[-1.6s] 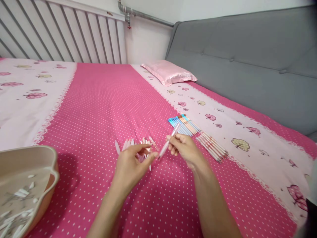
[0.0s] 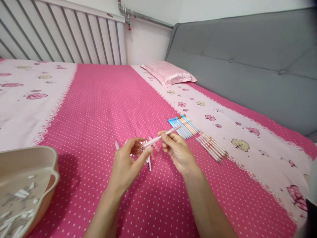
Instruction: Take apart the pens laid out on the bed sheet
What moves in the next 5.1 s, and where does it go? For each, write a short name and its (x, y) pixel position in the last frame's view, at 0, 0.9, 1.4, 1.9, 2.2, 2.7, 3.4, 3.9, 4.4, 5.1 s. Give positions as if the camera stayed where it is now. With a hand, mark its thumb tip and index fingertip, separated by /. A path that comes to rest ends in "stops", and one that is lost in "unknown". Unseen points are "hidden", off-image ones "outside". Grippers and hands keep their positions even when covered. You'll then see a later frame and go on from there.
pink pen: (161, 137) (162, 136) (160, 138) (162, 135) (169, 133) (152, 142) hidden hidden hidden hidden
bunch of pink pens: (212, 146) (212, 146) (212, 146) (212, 146) (212, 146) (212, 146) (208, 142) (215, 146) (141, 141) (144, 140)
left hand: (149, 147)/(146, 145) (146, 144)/(145, 153) (151, 150)/(147, 144) (140, 142)/(140, 156) (127, 142)/(126, 152) (128, 145)/(124, 147) (123, 142)/(119, 144) (123, 142)/(119, 143) (141, 139)/(146, 136) (156, 152)/(153, 155)
right hand: (161, 134)/(158, 134) (161, 134)/(157, 135) (160, 135)/(156, 136) (164, 133)/(161, 133) (169, 130)/(168, 131) (146, 147)/(147, 154) (202, 147)/(213, 137) (207, 147)/(208, 143) (140, 138)/(139, 134) (144, 140)/(145, 143)

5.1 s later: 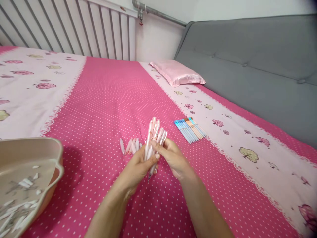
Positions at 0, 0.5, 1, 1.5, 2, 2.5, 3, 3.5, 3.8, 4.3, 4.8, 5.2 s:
bunch of pink pens: (155, 142) (163, 150) (180, 152) (176, 154) hidden hidden hidden hidden hidden hidden hidden hidden
pink pen: hidden (153, 138) (149, 138) (153, 141) (162, 140) (165, 138) (162, 137) (162, 137) (163, 137) (159, 140) stops
left hand: (164, 154)/(160, 157) (160, 148)/(162, 150) (153, 147)/(153, 147) (156, 151)/(157, 152) (152, 150)/(148, 143) (148, 144)/(149, 150) (150, 148)/(143, 138) (148, 146)/(142, 142) (146, 143)/(145, 152) (150, 147)/(147, 145) (145, 143)/(144, 154) (150, 146)/(147, 146)
right hand: (152, 140)/(151, 144) (154, 140)/(155, 142) (174, 144)/(178, 143) (171, 143)/(178, 142) (159, 136)/(160, 139) (161, 138)/(162, 138) (162, 137)/(164, 133) (163, 138)/(165, 133) (161, 139)/(163, 134) stops

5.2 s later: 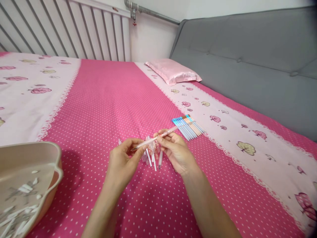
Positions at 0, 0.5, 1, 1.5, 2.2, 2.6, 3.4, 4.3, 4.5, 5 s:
pink pen: (157, 138) (162, 131) (174, 130) (144, 149) hidden hidden hidden hidden hidden hidden
pale lilac pen: (160, 157) (160, 157) (160, 157) (160, 157) (161, 152) (162, 141) (159, 139) (160, 138) (159, 137) (161, 134)
left hand: (147, 145)/(145, 145) (137, 139)/(136, 154) (129, 142)/(126, 145) (135, 144)/(132, 143) (136, 145)/(132, 144) (157, 156)/(152, 144) (150, 148)/(149, 148) (146, 142)/(151, 152) (153, 150)/(146, 140) (143, 141)/(142, 150)
right hand: (157, 138)/(159, 133) (166, 130)/(165, 130) (167, 129)/(167, 130) (143, 153)/(150, 160) (159, 151)/(164, 159) (160, 142)/(162, 145) (158, 135)/(158, 138) (160, 138)/(162, 130) (161, 136)/(163, 129) (161, 135)/(163, 130)

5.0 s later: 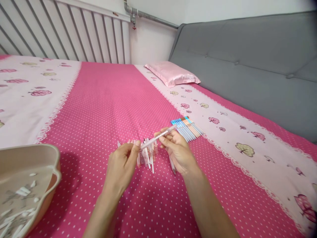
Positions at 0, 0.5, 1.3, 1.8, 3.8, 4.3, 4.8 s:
pale lilac pen: (158, 137) (158, 138) (157, 138) (165, 132) hidden hidden hidden
pink pen: hidden hidden hidden (169, 155) (169, 153) (163, 148) (163, 140)
left hand: (142, 144)/(141, 152) (138, 142)/(140, 157) (139, 142)/(144, 158) (145, 146)/(145, 149) unknown
right hand: (159, 137)/(162, 132) (160, 138)/(162, 131) (160, 137)/(163, 131) (172, 130)/(174, 127) (170, 154)/(172, 146) (162, 146)/(161, 138) (162, 139)/(164, 131)

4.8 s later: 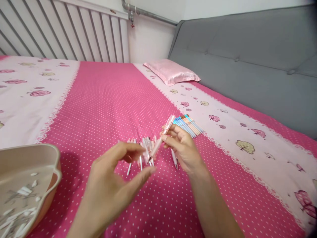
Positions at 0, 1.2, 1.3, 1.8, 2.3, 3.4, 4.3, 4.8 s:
pink pen: (162, 138) (158, 138) (158, 138) (161, 134) (159, 135) (158, 135) (153, 141) (152, 141)
right hand: (161, 137)/(163, 129) (157, 138)/(158, 126) (158, 137)/(159, 126) (160, 135)/(164, 126) (160, 135)/(163, 126) (160, 135)/(163, 127) (154, 138)/(151, 143) (148, 140)/(149, 145)

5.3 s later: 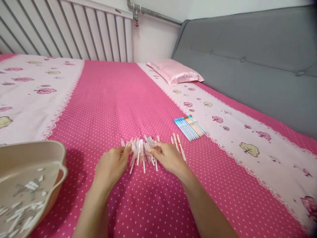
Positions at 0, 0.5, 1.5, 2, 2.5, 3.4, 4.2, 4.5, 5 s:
pink pen: (173, 143) (174, 146) (161, 136) (160, 137) (160, 136) (160, 135) (159, 135) (161, 134) (159, 139)
left hand: (132, 145)/(131, 159) (134, 144)/(130, 153) (151, 148)/(151, 150) (146, 142)/(149, 149) (142, 141)/(146, 158) (150, 146)/(145, 143) (151, 147)/(144, 141) (139, 140)/(141, 152) (139, 141)/(137, 160)
right hand: (149, 149)/(152, 153) (176, 151)/(176, 147) (160, 135)/(160, 136) (160, 138)/(158, 130) (161, 136)/(160, 130) (162, 134)/(162, 129) (162, 134)/(162, 130) (165, 133)/(165, 129) (160, 136)/(159, 135)

